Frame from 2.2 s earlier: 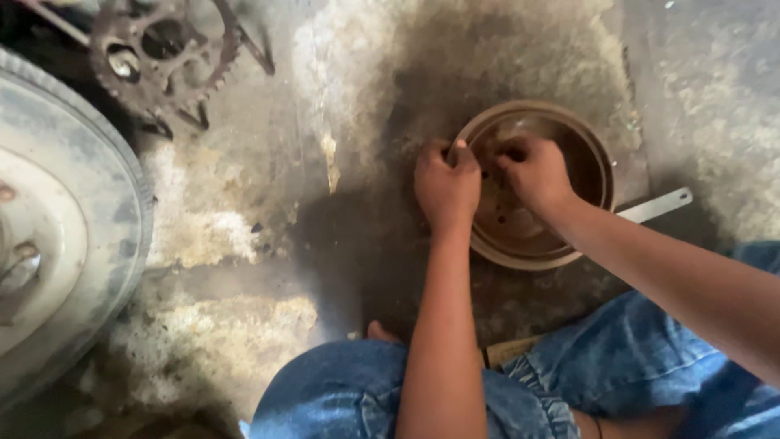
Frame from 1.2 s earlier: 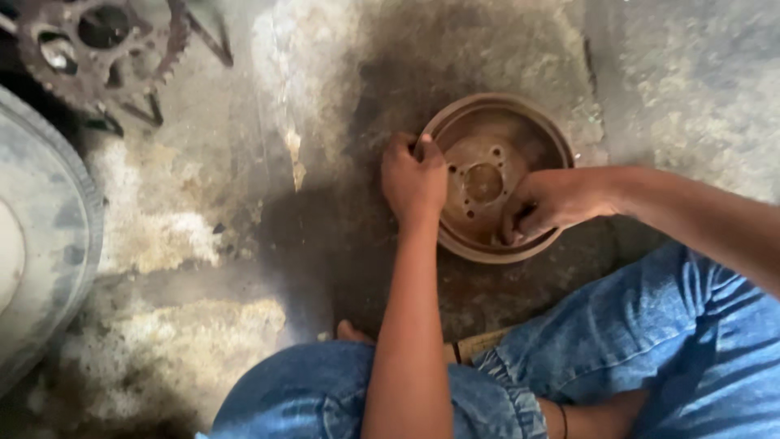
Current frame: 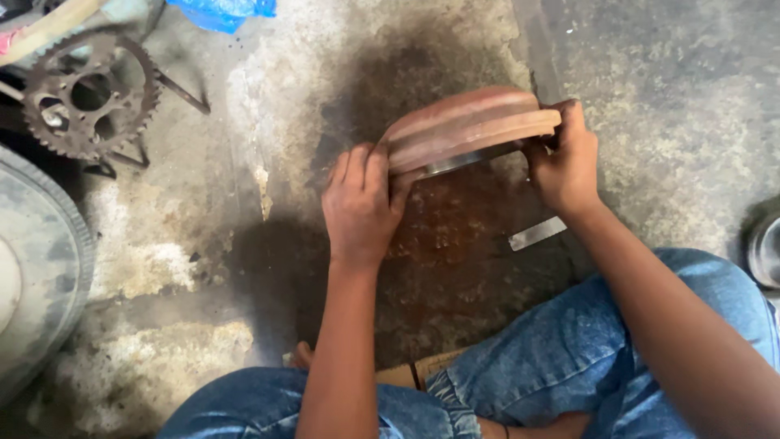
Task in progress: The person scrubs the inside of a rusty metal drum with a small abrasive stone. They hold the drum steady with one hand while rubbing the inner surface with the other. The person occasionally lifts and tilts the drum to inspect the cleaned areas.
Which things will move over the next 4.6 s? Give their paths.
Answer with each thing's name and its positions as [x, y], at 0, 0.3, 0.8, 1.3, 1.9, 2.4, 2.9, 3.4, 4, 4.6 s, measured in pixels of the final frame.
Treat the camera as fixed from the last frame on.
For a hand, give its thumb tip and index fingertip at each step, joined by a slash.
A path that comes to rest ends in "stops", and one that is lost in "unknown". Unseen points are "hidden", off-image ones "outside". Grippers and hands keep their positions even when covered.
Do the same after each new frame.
rusty metal brake drum: [469, 134] [471, 153] [460, 145] [470, 248] [458, 235] [456, 229] [458, 232] [473, 202] [357, 177] [372, 213]
small dark abrasive stone: hidden hidden hidden [574, 197] [574, 197] [574, 197] [574, 197] [564, 163] [556, 135] [560, 136]
left hand: [416, 170]/[385, 144] [398, 191]/[379, 164] [393, 176]/[369, 166] [381, 273]/[408, 232] [378, 265]/[398, 244] [377, 265]/[400, 247] [380, 261]/[398, 240] [460, 261]/[369, 207] [327, 192]/[317, 168] [349, 253]/[372, 271]
right hand: [524, 133]/[544, 115] [534, 148]/[543, 120] [592, 120]/[535, 148] [542, 214]/[498, 211] [537, 213]/[498, 201] [539, 212]/[503, 199] [542, 212]/[502, 199] [529, 128]/[499, 142] [535, 154]/[554, 134] [561, 128]/[560, 121]

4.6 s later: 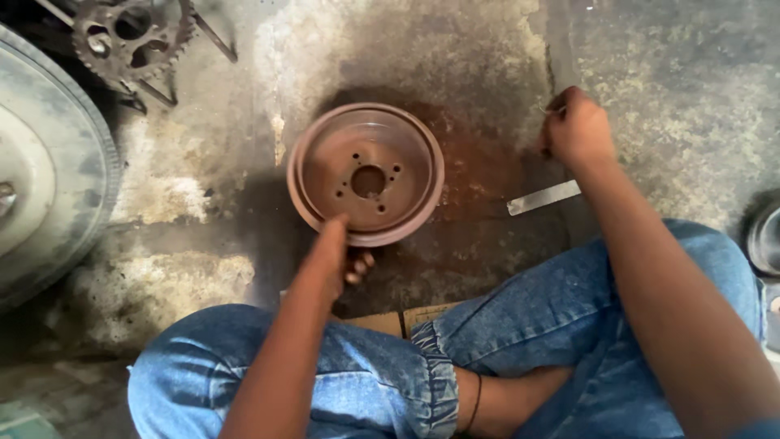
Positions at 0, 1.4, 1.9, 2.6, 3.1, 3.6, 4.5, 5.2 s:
rusty metal brake drum: [366, 174] [383, 180] [396, 180] [391, 180] [389, 180] [387, 179] [385, 182] [388, 177]
small dark abrasive stone: [553, 119] [393, 129] [355, 144] [363, 135] [370, 139] [377, 138] hidden hidden
left hand: [341, 209]/[361, 230] [337, 165]/[305, 136] [322, 133]/[331, 150] [325, 131]/[333, 148] [324, 132]/[331, 149] [324, 130]/[331, 147] [324, 130]/[330, 148] [326, 128]/[329, 141]
right hand: [554, 111]/[555, 105] [407, 161]/[404, 146] [360, 166]/[355, 160] [372, 159]/[367, 145] [392, 160]/[395, 162] [400, 159]/[402, 163] [423, 211]/[423, 208] [352, 166]/[352, 155]

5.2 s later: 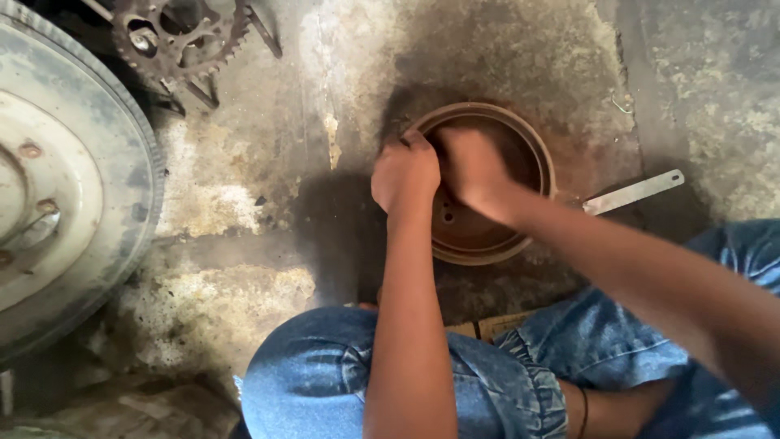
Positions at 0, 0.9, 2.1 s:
small dark abrasive stone: hidden [446, 204] [443, 153]
right hand: [435, 173]/[432, 161] [439, 223]/[440, 219] [416, 184]/[418, 181]

